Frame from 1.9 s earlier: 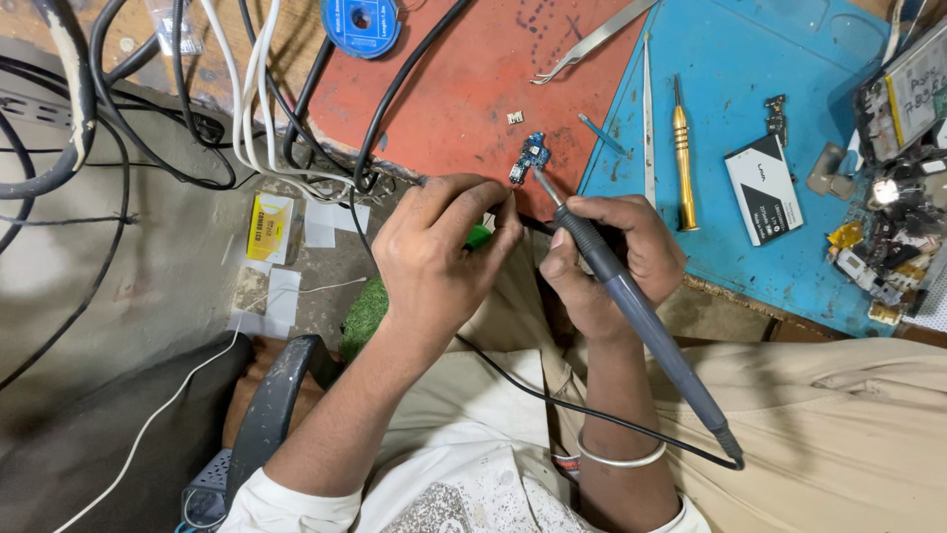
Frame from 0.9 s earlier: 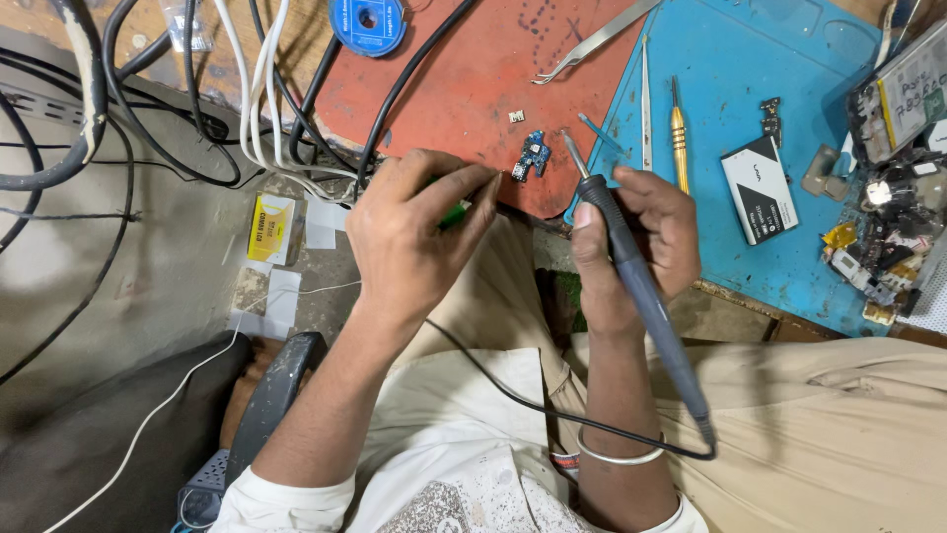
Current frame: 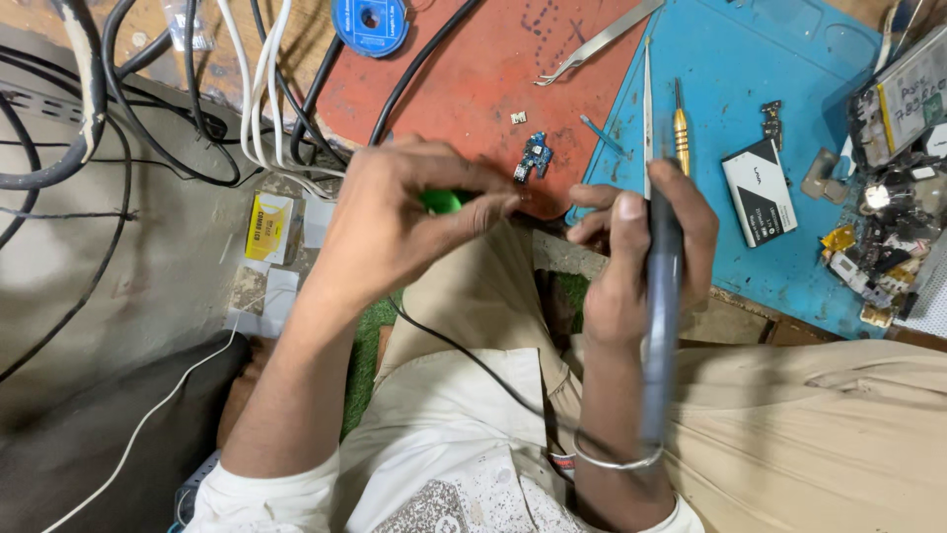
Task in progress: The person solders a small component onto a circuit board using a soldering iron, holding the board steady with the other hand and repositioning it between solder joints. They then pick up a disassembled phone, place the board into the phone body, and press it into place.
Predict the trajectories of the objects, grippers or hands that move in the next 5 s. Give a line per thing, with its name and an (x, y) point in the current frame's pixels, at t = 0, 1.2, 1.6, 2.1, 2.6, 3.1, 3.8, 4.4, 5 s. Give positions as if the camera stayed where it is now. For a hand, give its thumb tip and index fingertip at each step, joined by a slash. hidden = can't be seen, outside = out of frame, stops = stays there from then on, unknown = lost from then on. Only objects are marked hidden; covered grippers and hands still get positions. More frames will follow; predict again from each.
grey soldering iron: (661, 289) (677, 295) (688, 290) (695, 278) (692, 279) (727, 249) (735, 212) (733, 218) (732, 224)
green solder wire spool: (440, 200) (442, 195) (454, 193) (461, 187) (463, 183) stops
left hand: (508, 211)/(511, 184) (491, 178)/(482, 162) (503, 170)/(489, 159) (506, 168)/(493, 160) stops
right hand: (628, 215)/(655, 186) (673, 263)/(691, 183) (581, 223)/(603, 200) (585, 206)/(606, 194) (581, 210)/(604, 195) (608, 185)/(605, 195) (608, 157)/(607, 177) (593, 161)/(602, 177) (595, 163)/(604, 177)

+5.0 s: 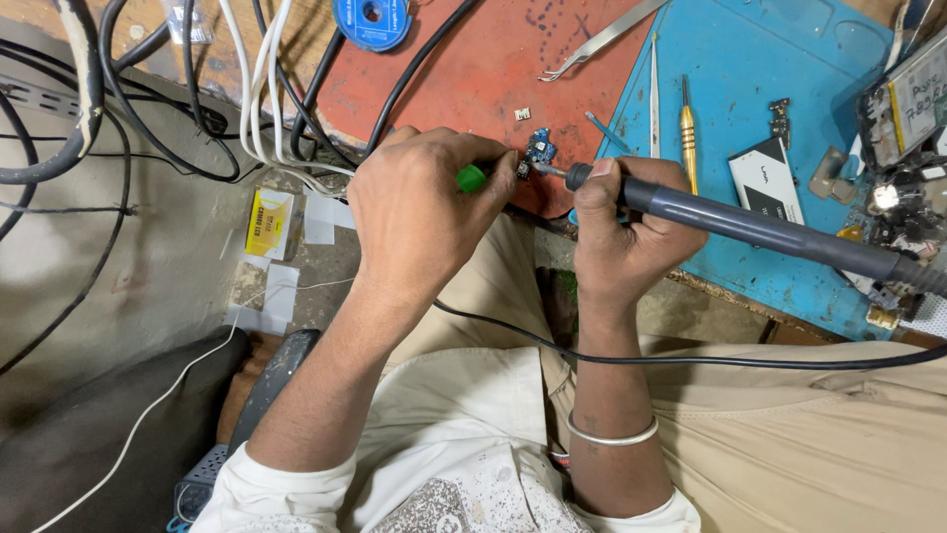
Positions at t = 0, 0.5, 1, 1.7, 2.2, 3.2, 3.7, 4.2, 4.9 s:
grey soldering iron: (737, 224) (751, 231) (631, 234) (591, 221) (669, 241) (731, 314) (724, 311) (716, 292) (716, 295)
green solder wire spool: (469, 179) (455, 189) (420, 216) (433, 172) (472, 18) (460, 30) stops
small blue circuit board: (537, 151) (537, 151) (537, 151) (539, 155) (584, 160) (623, 216) (616, 215) (610, 226) (608, 225)
left hand: (512, 161)/(497, 154) (504, 172)/(488, 162) (468, 187)/(456, 181) (479, 139)/(468, 132) (540, 1)/outside (579, 242)/(577, 194) (572, 242)/(570, 195) (564, 246)/(562, 200) (563, 243)/(565, 198)
right hand: (599, 160)/(608, 174) (616, 165)/(615, 178) (605, 145)/(620, 126) (531, 182)/(590, 138) (597, 177)/(674, 166) (637, 247)/(765, 251) (622, 245)/(752, 244) (612, 249)/(738, 231) (613, 248)/(737, 236)

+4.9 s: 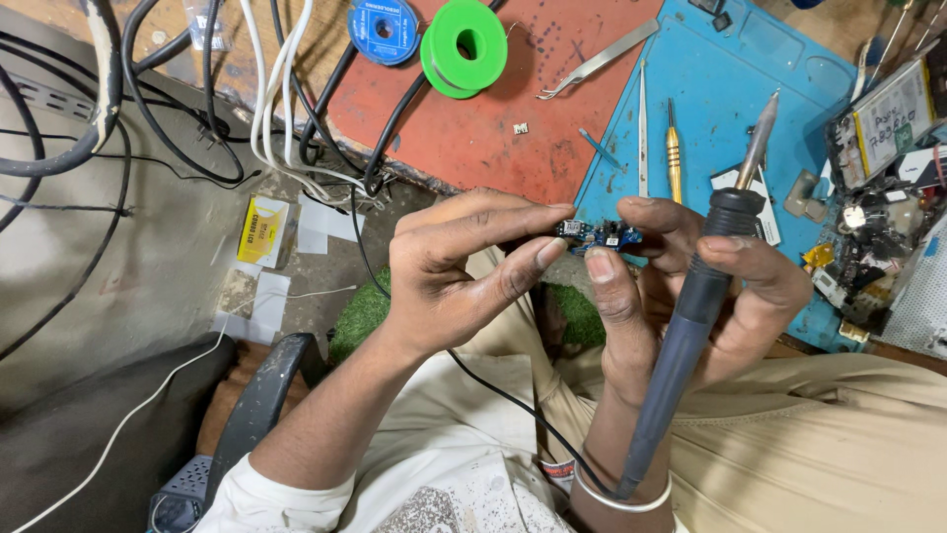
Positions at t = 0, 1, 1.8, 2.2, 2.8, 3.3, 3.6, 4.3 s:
grey soldering iron: (700, 303) (678, 311) (688, 333) (649, 306) (682, 251) (615, 205) (647, 258) (638, 318)
small blue circuit board: (599, 234) (576, 237) (582, 247) (555, 231) (474, 171) (520, 161) (518, 160) (513, 158)
thin blue stick: (598, 148) (598, 148) (598, 148) (598, 148) (598, 148) (599, 150) (594, 162) (575, 191)
left hand: (556, 252)/(559, 209) (555, 257)/(557, 220) (537, 251)/(544, 239) (528, 234)/(538, 217) (482, 185)/(474, 147) (514, 175)/(519, 146) (534, 173)/(534, 139) (558, 216)/(565, 195)
right hand: (604, 258)/(719, 248) (592, 256)/(693, 252) (606, 287)/(698, 281) (565, 258)/(653, 260) (671, 180)/(707, 192) (594, 160)/(629, 156) (601, 184)/(668, 204) (570, 234)/(625, 265)

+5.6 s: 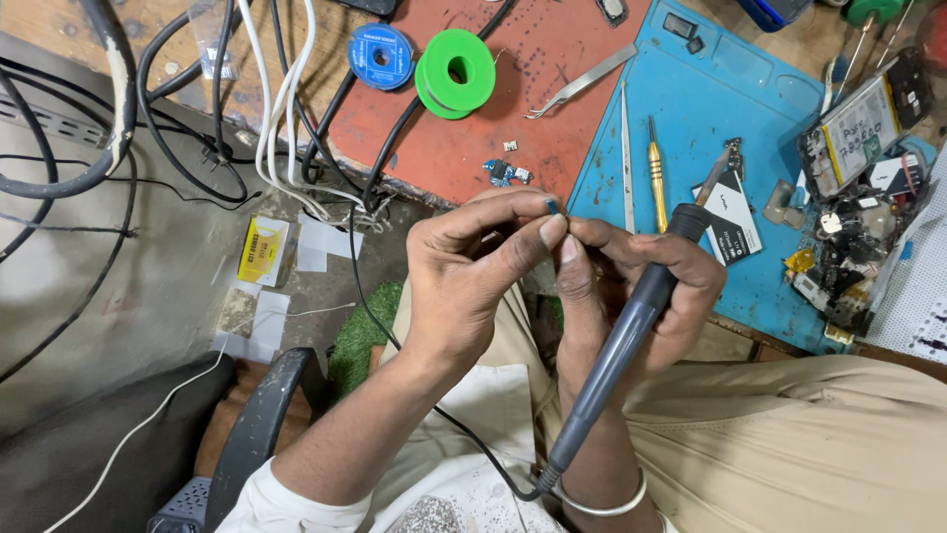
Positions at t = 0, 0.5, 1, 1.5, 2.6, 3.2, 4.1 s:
grey soldering iron: (638, 315) (628, 313) (648, 324) (622, 325) (612, 320) stops
thin blue stick: (556, 210) (549, 203) (578, 218) (566, 213) stops
right hand: (571, 247)/(642, 253) (567, 239)/(641, 245) (587, 239)/(658, 262) (575, 241)/(637, 263) (558, 244)/(627, 263) (557, 247)/(627, 272) (561, 246)/(634, 274)

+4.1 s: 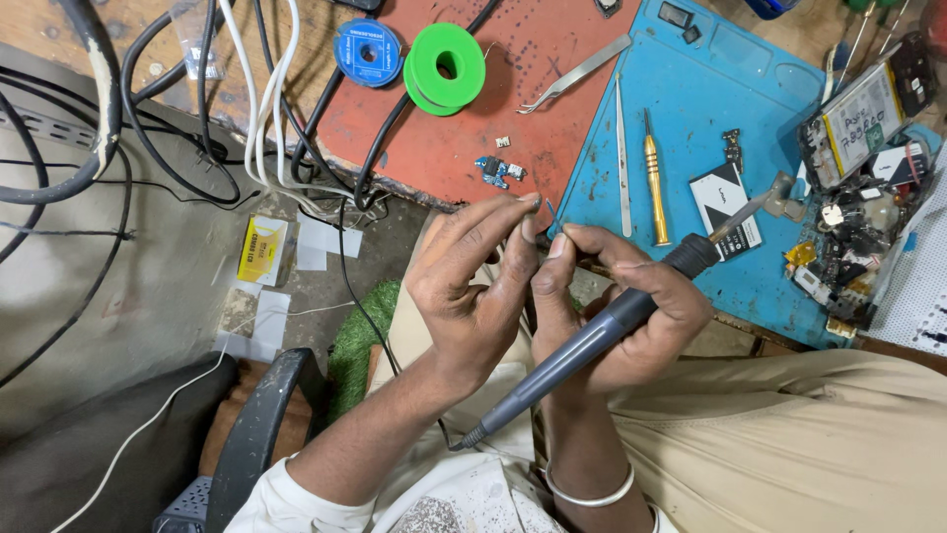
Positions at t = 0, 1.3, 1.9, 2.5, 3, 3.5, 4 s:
grey soldering iron: (611, 323) (610, 321) (643, 316) (648, 306) (645, 306) (649, 300) (581, 268)
thin blue stick: (552, 213) (537, 220) (565, 211) (593, 202) (591, 203) (592, 197) (536, 188)
left hand: (529, 230)/(525, 198) (527, 226)/(523, 199) (486, 128)/(465, 102) unknown
right hand: (557, 243)/(631, 270) (549, 248)/(627, 266) (595, 232)/(663, 264) (599, 227)/(668, 255) (595, 229)/(665, 252) (600, 225)/(668, 233) (546, 211)/(592, 211)

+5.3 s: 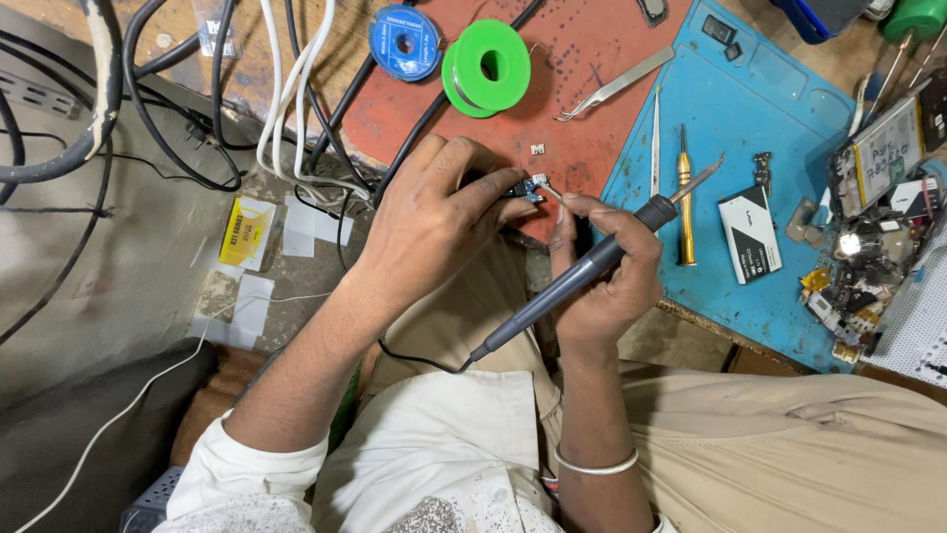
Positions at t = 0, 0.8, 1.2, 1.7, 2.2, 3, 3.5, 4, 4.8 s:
grey soldering iron: (589, 268) (596, 269) (596, 269) (593, 274) (591, 273) (589, 259) (691, 164) outside (666, 324)
right hand: (561, 214)/(604, 218) (558, 217)/(607, 222) (562, 214)/(610, 218) (561, 214)/(607, 223) (559, 216)/(603, 219) (558, 216)/(601, 212) (665, 86)/(723, 91) outside (574, 264)/(603, 234)

